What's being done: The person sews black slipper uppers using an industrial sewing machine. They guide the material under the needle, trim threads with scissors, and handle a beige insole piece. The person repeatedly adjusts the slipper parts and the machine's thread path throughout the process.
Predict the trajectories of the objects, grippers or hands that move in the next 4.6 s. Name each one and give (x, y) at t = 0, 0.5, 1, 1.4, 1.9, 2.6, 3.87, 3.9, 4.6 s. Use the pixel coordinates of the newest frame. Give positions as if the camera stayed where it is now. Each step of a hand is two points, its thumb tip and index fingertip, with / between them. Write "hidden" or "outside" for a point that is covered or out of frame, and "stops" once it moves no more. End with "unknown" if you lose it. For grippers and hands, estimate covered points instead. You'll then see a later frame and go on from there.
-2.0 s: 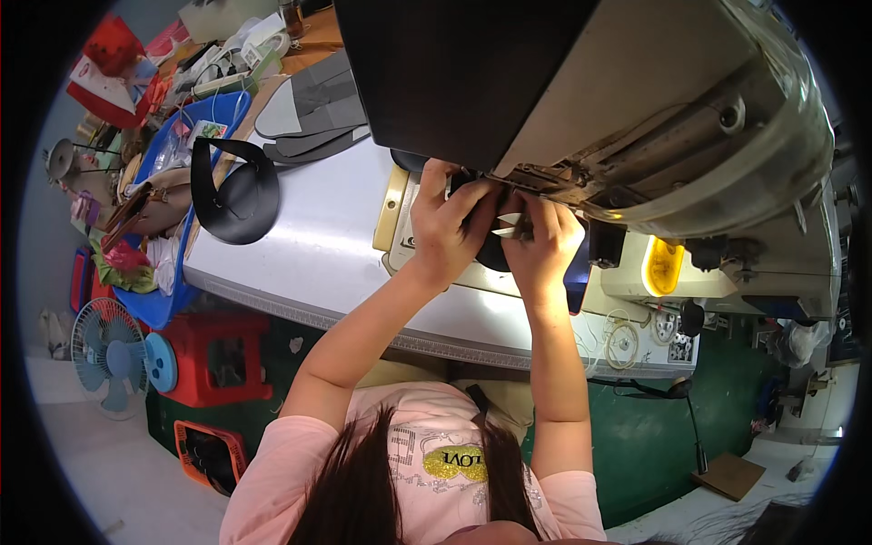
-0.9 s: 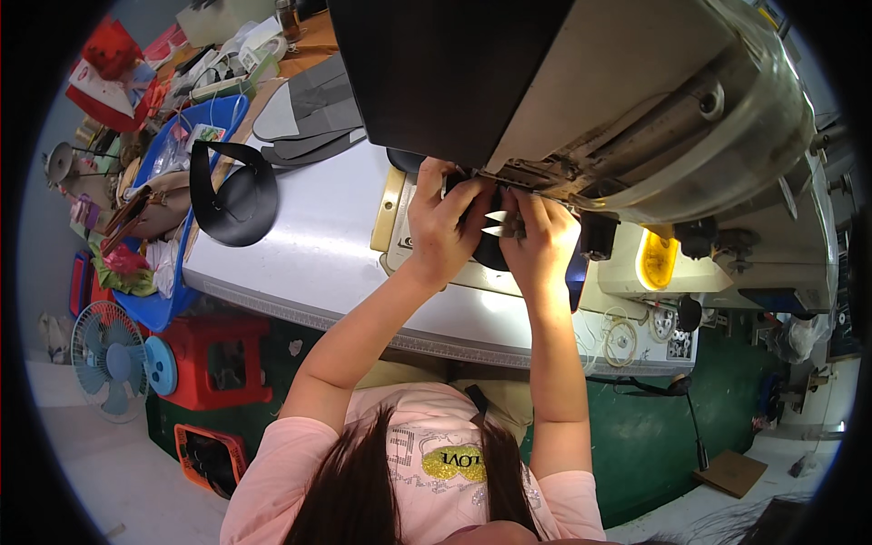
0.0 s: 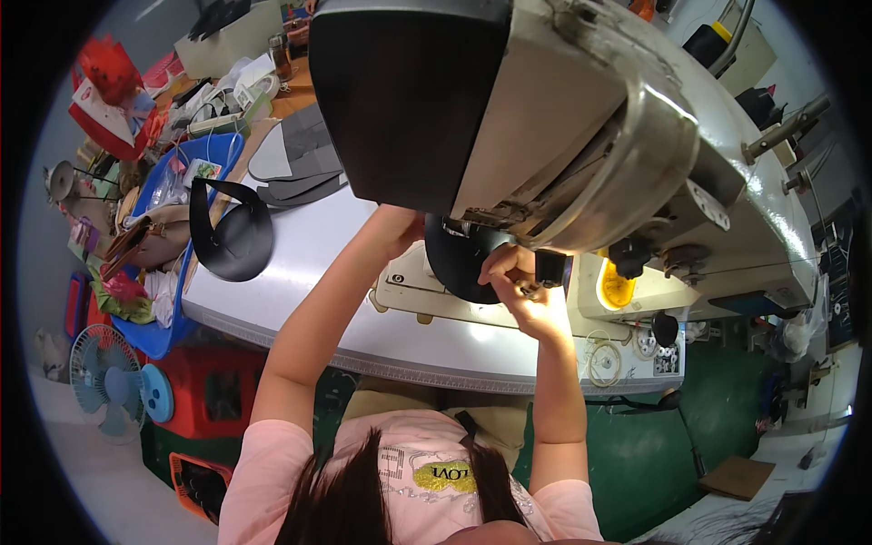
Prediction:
black slipper upper: (459, 256) (473, 283) (473, 287) (471, 282) (467, 285) (476, 287) (478, 278) stops
small thread snips: (526, 287) hidden hidden hidden hidden hidden (594, 343) (601, 356) hidden
left hand: (440, 178)/(447, 181) (448, 240)/(448, 226) (440, 236)/(440, 228) (442, 234)/(442, 229) (442, 234)/(442, 224) (460, 255)/(449, 237) (456, 268)/(439, 236) (455, 268)/(439, 236) (460, 256)/(460, 251)
right hand: (491, 280)/(489, 282) (510, 275)/(522, 264) (545, 263)/(544, 259) (521, 256)/(533, 241) (503, 273)/(506, 253) (548, 277)/(548, 273) (588, 319)/(588, 317) (597, 328)/(596, 326) (816, 276)/(810, 271)

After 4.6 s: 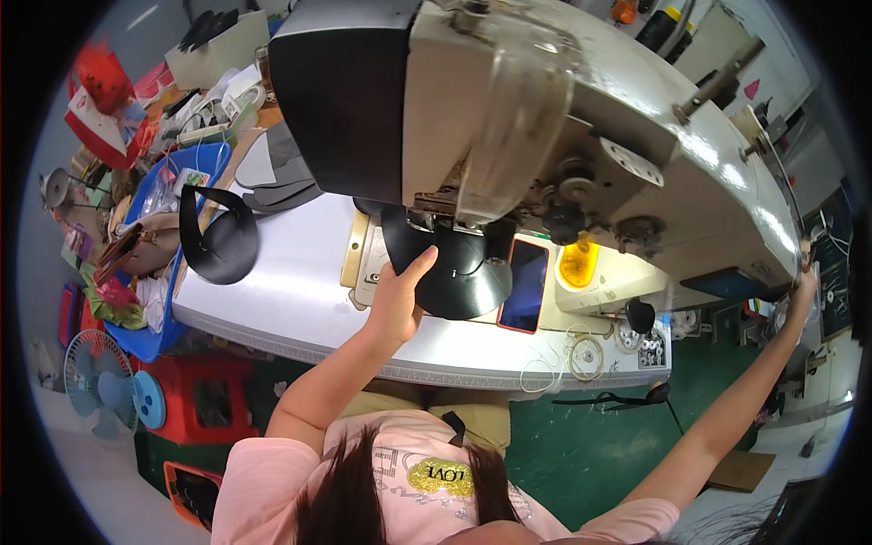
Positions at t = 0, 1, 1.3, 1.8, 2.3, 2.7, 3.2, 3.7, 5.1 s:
black slipper upper: (452, 267) (428, 258) (421, 247) (413, 244) (443, 249) (437, 252) (401, 231) (455, 253) (455, 253)
small thread snips: hidden (470, 286) (467, 284) (458, 259) (489, 278) (488, 273) (446, 290) (466, 301) (488, 292)
left hand: (432, 249)/(434, 246) (441, 218)/(436, 195) (419, 207)/(417, 180) (393, 233)/(396, 223) (433, 224)/(424, 211) (425, 232)/(424, 232) (389, 244)/(383, 228) (446, 162)/(442, 137) (443, 208)/(439, 204)
right hand: (805, 264)/(798, 260) (452, 248)/(459, 222) (440, 255)/(459, 223) (427, 222)/(433, 222) (455, 250)/(456, 257) (449, 243)/(447, 247) (418, 248)/(423, 247) (432, 288)/(438, 292) (457, 277)/(466, 280)

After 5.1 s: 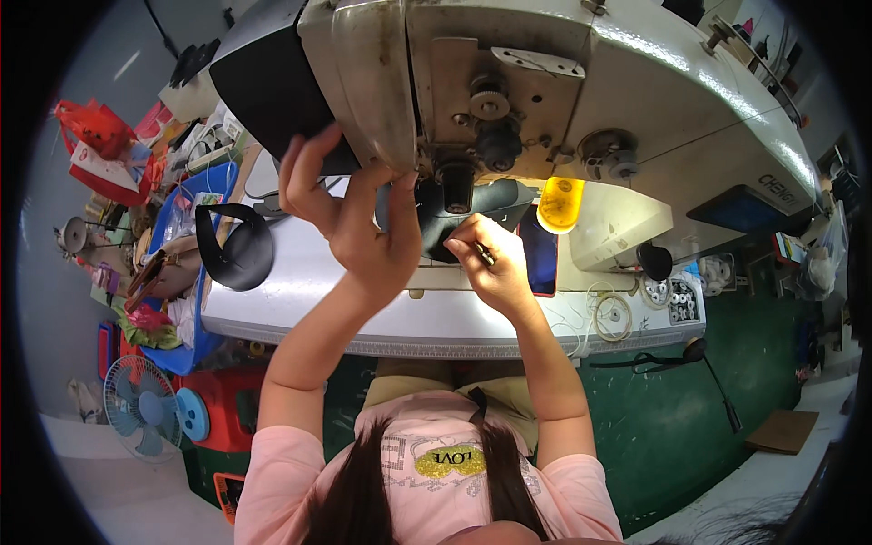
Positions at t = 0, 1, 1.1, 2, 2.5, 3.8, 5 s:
small thread snips: (484, 255) (519, 260) (515, 261) (539, 252) (546, 265) (504, 258) (473, 228)
left hand: (404, 173)/(395, 170) (410, 185)/(332, 165) (404, 163)/(294, 141) (420, 214)/(393, 178) (425, 253)/(426, 229) (385, 219)/(384, 217) (410, 190)/(403, 186)
right hand: (451, 244)/(459, 246) (486, 247)/(492, 253) (484, 248)/(488, 255) (508, 234)/(509, 242) (511, 250)/(512, 263) (473, 267)/(492, 244) (451, 218)/(454, 215)

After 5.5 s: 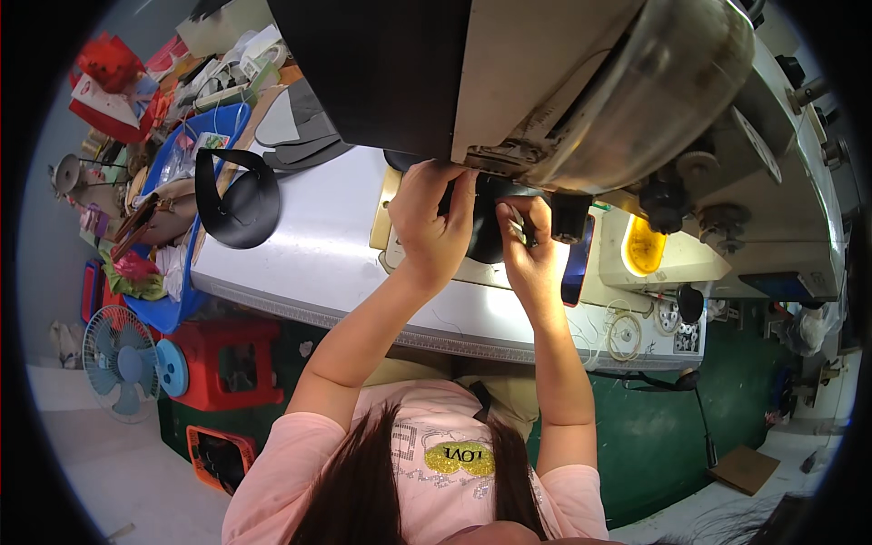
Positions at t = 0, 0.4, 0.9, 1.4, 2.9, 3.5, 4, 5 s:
black slipper upper: (485, 221) (485, 221) (485, 221) (485, 221) (475, 218) (469, 217) stops
small thread snips: (522, 230) (534, 228) (523, 238) (535, 247) (526, 245) (530, 244) (536, 244) (537, 244)
left hand: (468, 174)/(465, 170) (467, 175)/(465, 171) (471, 210)/(486, 197) (481, 210)/(480, 206) (471, 183)/(465, 179) (468, 187)/(466, 181) (474, 188)/(468, 182) (476, 185)/(467, 182)
right hand: (498, 212)/(502, 208) (510, 200)/(513, 199) (504, 203)/(503, 194) (507, 219)/(502, 209) (511, 214)/(507, 195) (514, 211)/(508, 192) stops

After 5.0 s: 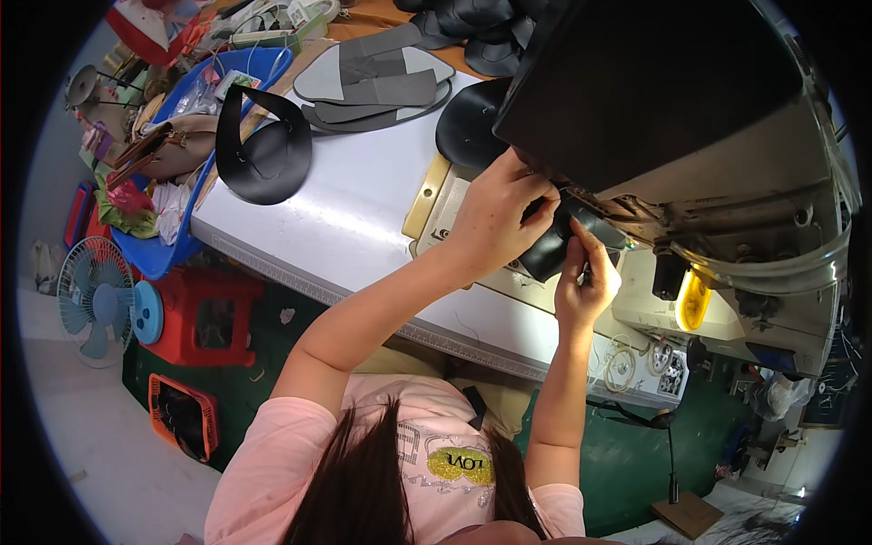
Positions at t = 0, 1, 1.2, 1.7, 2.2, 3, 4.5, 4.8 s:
black slipper upper: (550, 238) (552, 237) (540, 230) (525, 275) (520, 268) (505, 255) (480, 271) (496, 353)
small thread snips: (585, 274) (597, 280) (568, 291) (651, 320) (567, 269) (615, 272) (490, 284) (565, 293)
left hand: (549, 204)/(544, 200) (501, 203)/(501, 163) (502, 139)/(501, 127) (519, 235)/(527, 218) (513, 240)/(523, 217) (514, 221)/(518, 185) (454, 290)/(460, 289) (434, 334)/(449, 321)
right hand: (575, 238)/(574, 221) (581, 252)/(595, 250) (552, 272)/(565, 256) (624, 305)/(620, 301) (552, 271)/(575, 266) (595, 261)/(618, 246) (481, 290)/(484, 285) (559, 306)/(549, 278)

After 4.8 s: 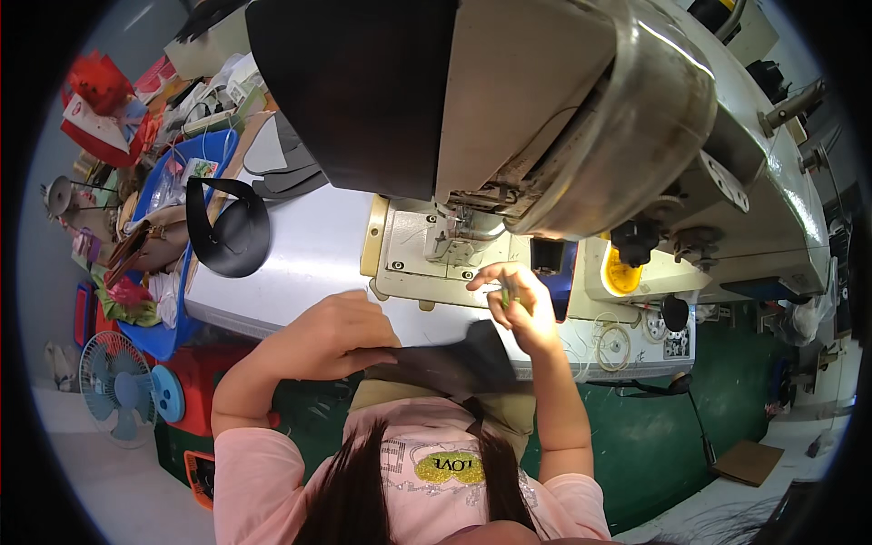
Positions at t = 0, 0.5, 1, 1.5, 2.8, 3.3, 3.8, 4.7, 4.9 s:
black slipper upper: (443, 362) (453, 328) (447, 300) (470, 278) (478, 269) stops
small thread snips: (505, 292) (480, 230) (528, 345) (513, 293) hidden hidden hidden (566, 267) (565, 268)
left hand: (386, 357)/(395, 343) (420, 328)/(422, 311) (449, 250)/(459, 239) (448, 225)/(443, 198) (441, 232)/(435, 215) (442, 231)/(436, 218) (448, 227)/(437, 199) (460, 258)/(455, 246) (454, 263)/(435, 245)
right hand: (500, 305)/(489, 281) (475, 233)/(482, 210) (507, 322)/(515, 317) (518, 274)/(515, 265) (542, 278)/(545, 258) (522, 252)/(526, 237) (529, 263)/(536, 245) (565, 261)/(562, 251) (563, 262)/(561, 248)

